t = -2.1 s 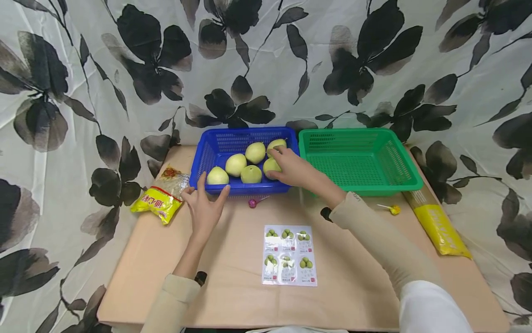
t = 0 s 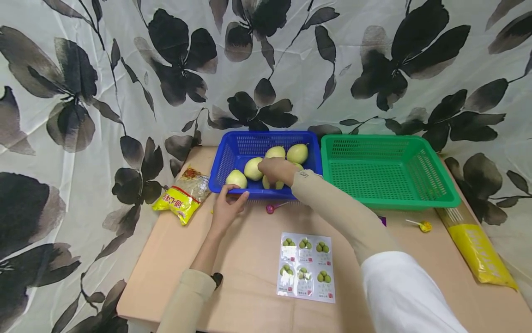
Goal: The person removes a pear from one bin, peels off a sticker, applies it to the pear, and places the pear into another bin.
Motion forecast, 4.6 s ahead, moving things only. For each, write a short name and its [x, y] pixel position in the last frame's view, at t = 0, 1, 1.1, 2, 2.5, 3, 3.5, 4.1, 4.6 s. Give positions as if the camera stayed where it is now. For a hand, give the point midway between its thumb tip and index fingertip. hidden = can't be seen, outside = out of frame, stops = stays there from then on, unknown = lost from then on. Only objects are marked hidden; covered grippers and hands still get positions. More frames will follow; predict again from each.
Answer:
pale yellow-green pear: [273, 180] [270, 176] [270, 175] [311, 210] [314, 222] stops
left hand: [241, 190] [241, 191] [241, 191] [241, 192] [241, 191] [241, 193] [241, 192] [240, 191] [278, 230]
right hand: [266, 182] [269, 177] [268, 175] [313, 211] [317, 223] [316, 223] [315, 223] [316, 222] [302, 234]

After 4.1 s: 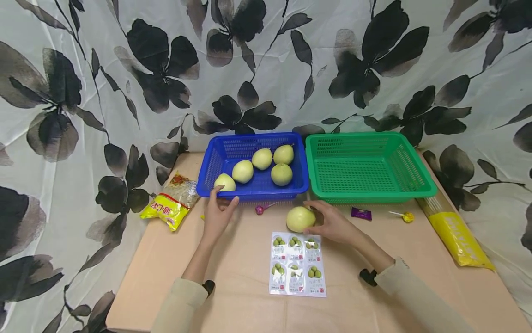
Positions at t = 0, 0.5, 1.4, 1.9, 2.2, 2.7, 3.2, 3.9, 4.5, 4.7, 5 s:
white sticker with pear picture: [278, 247] [278, 247] [281, 248] [282, 249] [284, 247] [295, 228] [303, 212] [304, 214] stops
left hand: [228, 193] [266, 229] [272, 239] [274, 241] [275, 242] [275, 242] [286, 224] [294, 219] stops
right hand: [303, 219] [290, 231] [283, 246] [284, 249] [288, 251] [303, 227] [313, 214] [313, 217] [314, 218] [315, 217] [318, 218]

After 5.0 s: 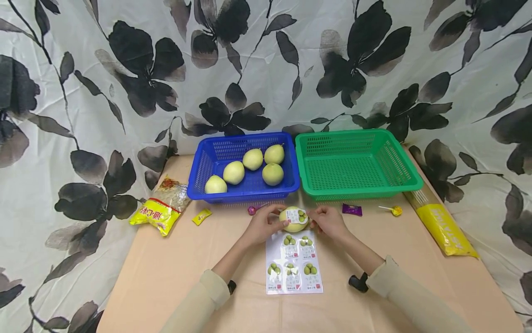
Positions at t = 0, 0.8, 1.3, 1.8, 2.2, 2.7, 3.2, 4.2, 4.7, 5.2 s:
pale yellow-green pear: [293, 219] [294, 218] [306, 223] [330, 209] [337, 174] [323, 161] [318, 178] [318, 186] stops
white sticker with pear picture: [297, 216] [297, 214] [311, 220] [337, 207] [344, 169] [326, 154] [319, 172] [319, 182] [319, 182] [324, 182]
left hand: [286, 216] [287, 216] [296, 205] [312, 193] stops
right hand: [309, 217] [291, 219] [305, 225] [330, 212] [336, 174] [323, 161] [318, 178] [319, 187] stops

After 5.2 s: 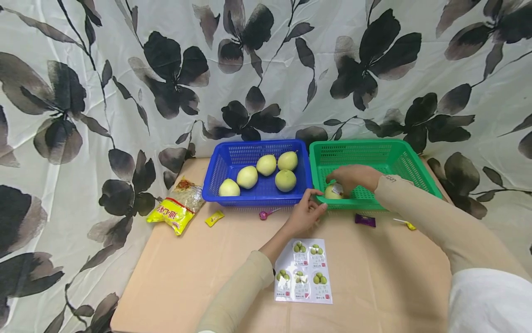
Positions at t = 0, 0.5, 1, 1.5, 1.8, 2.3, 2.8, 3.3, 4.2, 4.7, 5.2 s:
pale yellow-green pear: [285, 181] [285, 181] [285, 181] [287, 177] [286, 178] [287, 178] [288, 178] [286, 177] [298, 187] [311, 215] [313, 220]
left hand: [324, 200] [283, 196] [248, 196] stops
right hand: [336, 191] [325, 177] [296, 166] [278, 174] [282, 179] [282, 177] [283, 177] [284, 178] [299, 189] [312, 216] [315, 223]

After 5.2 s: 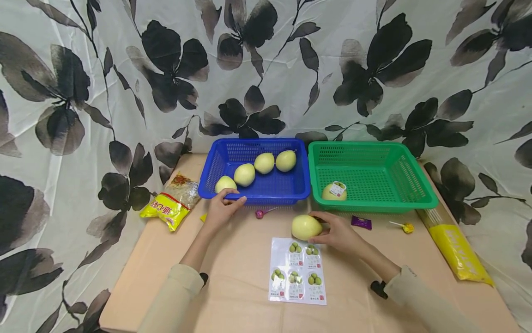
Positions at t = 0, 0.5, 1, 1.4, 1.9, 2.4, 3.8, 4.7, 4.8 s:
white sticker with pear picture: [295, 254] [295, 254] [295, 254] [295, 254] [295, 254] [297, 255] [312, 223] stops
left hand: [240, 196] [240, 196] [239, 196] [258, 226] [277, 248] [279, 250] [284, 240] [296, 227] [297, 227]
right hand: [308, 230] [309, 229] [311, 228] [315, 233] [295, 257] [297, 255] [323, 224] [317, 223] [317, 223]

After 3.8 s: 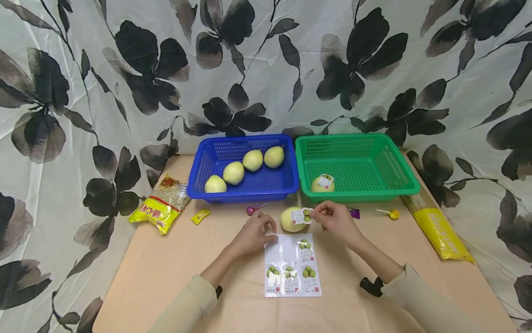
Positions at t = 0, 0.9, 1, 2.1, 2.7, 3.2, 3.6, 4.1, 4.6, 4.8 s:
pale yellow-green pear: [294, 219] [294, 219] [294, 219] [295, 220] [295, 220] [294, 220] [295, 221] [310, 221] [333, 209] [340, 193]
white sticker with pear picture: [302, 216] [298, 216] [298, 216] [299, 218] [298, 218] [297, 218] [299, 218] [314, 220] [339, 208] [346, 191]
left hand: [275, 235] [287, 221] [287, 221] [289, 218] [287, 219] [287, 218] [289, 219] [297, 206] [313, 197] [313, 196]
right hand: [312, 216] [307, 216] [307, 216] [308, 217] [313, 219] [308, 225] [295, 222] [307, 223] [333, 212] [339, 195]

